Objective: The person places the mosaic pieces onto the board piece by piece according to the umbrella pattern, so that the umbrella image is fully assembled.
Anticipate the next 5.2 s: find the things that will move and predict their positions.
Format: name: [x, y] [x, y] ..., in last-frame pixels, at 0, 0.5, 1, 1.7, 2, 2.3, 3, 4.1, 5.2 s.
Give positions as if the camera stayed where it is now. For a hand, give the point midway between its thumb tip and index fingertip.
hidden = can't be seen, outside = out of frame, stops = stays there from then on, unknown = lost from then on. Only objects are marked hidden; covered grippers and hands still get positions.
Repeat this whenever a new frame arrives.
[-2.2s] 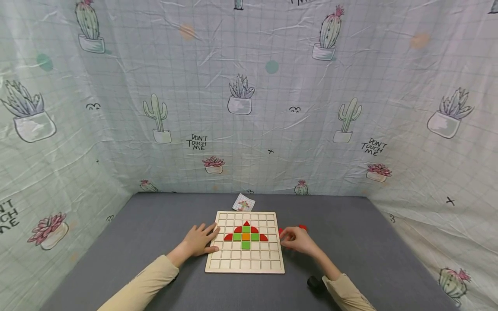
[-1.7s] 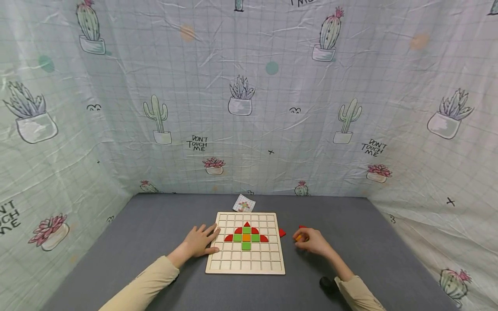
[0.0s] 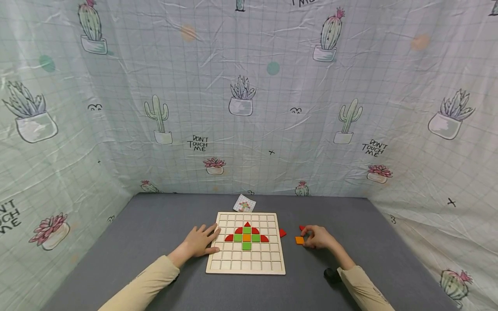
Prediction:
orange square mosaic tile: [300, 240] [299, 240] [298, 240] [293, 244] [287, 246] [284, 247] [269, 248] [251, 253] [247, 255]
right hand: [302, 243] [302, 244] [301, 243] [295, 246] [289, 248] [284, 247] [270, 249] [252, 255] [248, 257]

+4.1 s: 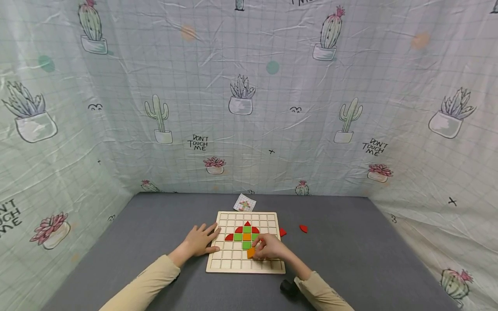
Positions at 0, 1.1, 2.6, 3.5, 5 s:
right hand: [252, 254] [248, 257] [263, 248] [283, 235] [302, 233]

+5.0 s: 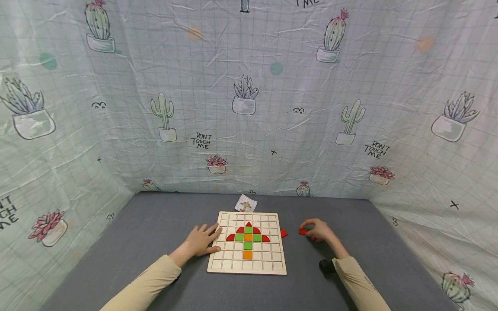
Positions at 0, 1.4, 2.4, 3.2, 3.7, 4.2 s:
red quarter-circle mosaic tile: [303, 232] [297, 232] [278, 246] [259, 256] [250, 262] [247, 263]
right hand: [302, 233] [294, 234] [275, 249] [256, 259] [248, 265] [245, 266]

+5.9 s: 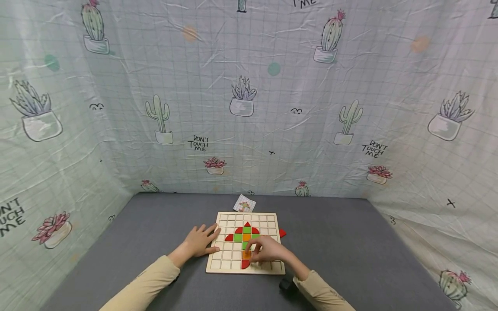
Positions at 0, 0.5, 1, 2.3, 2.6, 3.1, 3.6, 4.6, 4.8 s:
red quarter-circle mosaic tile: [282, 233] [282, 233] [282, 233] [283, 234] [284, 233] [284, 233] [283, 232] [273, 240] [269, 243]
right hand: [247, 260] [265, 248] [281, 239] [281, 235] [281, 236] [280, 235] [280, 235] [269, 243] [265, 245]

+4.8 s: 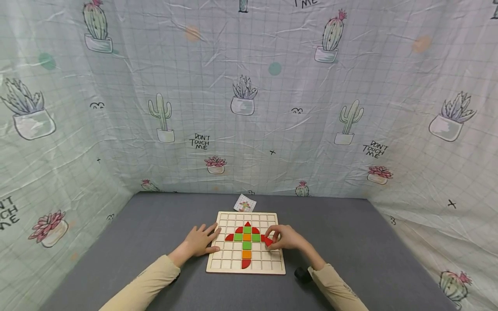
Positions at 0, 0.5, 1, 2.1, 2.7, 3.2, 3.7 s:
red quarter-circle mosaic tile: [268, 242] [258, 250] [245, 256] [238, 262] stops
right hand: [265, 245] [255, 253] [243, 259] [235, 265] stops

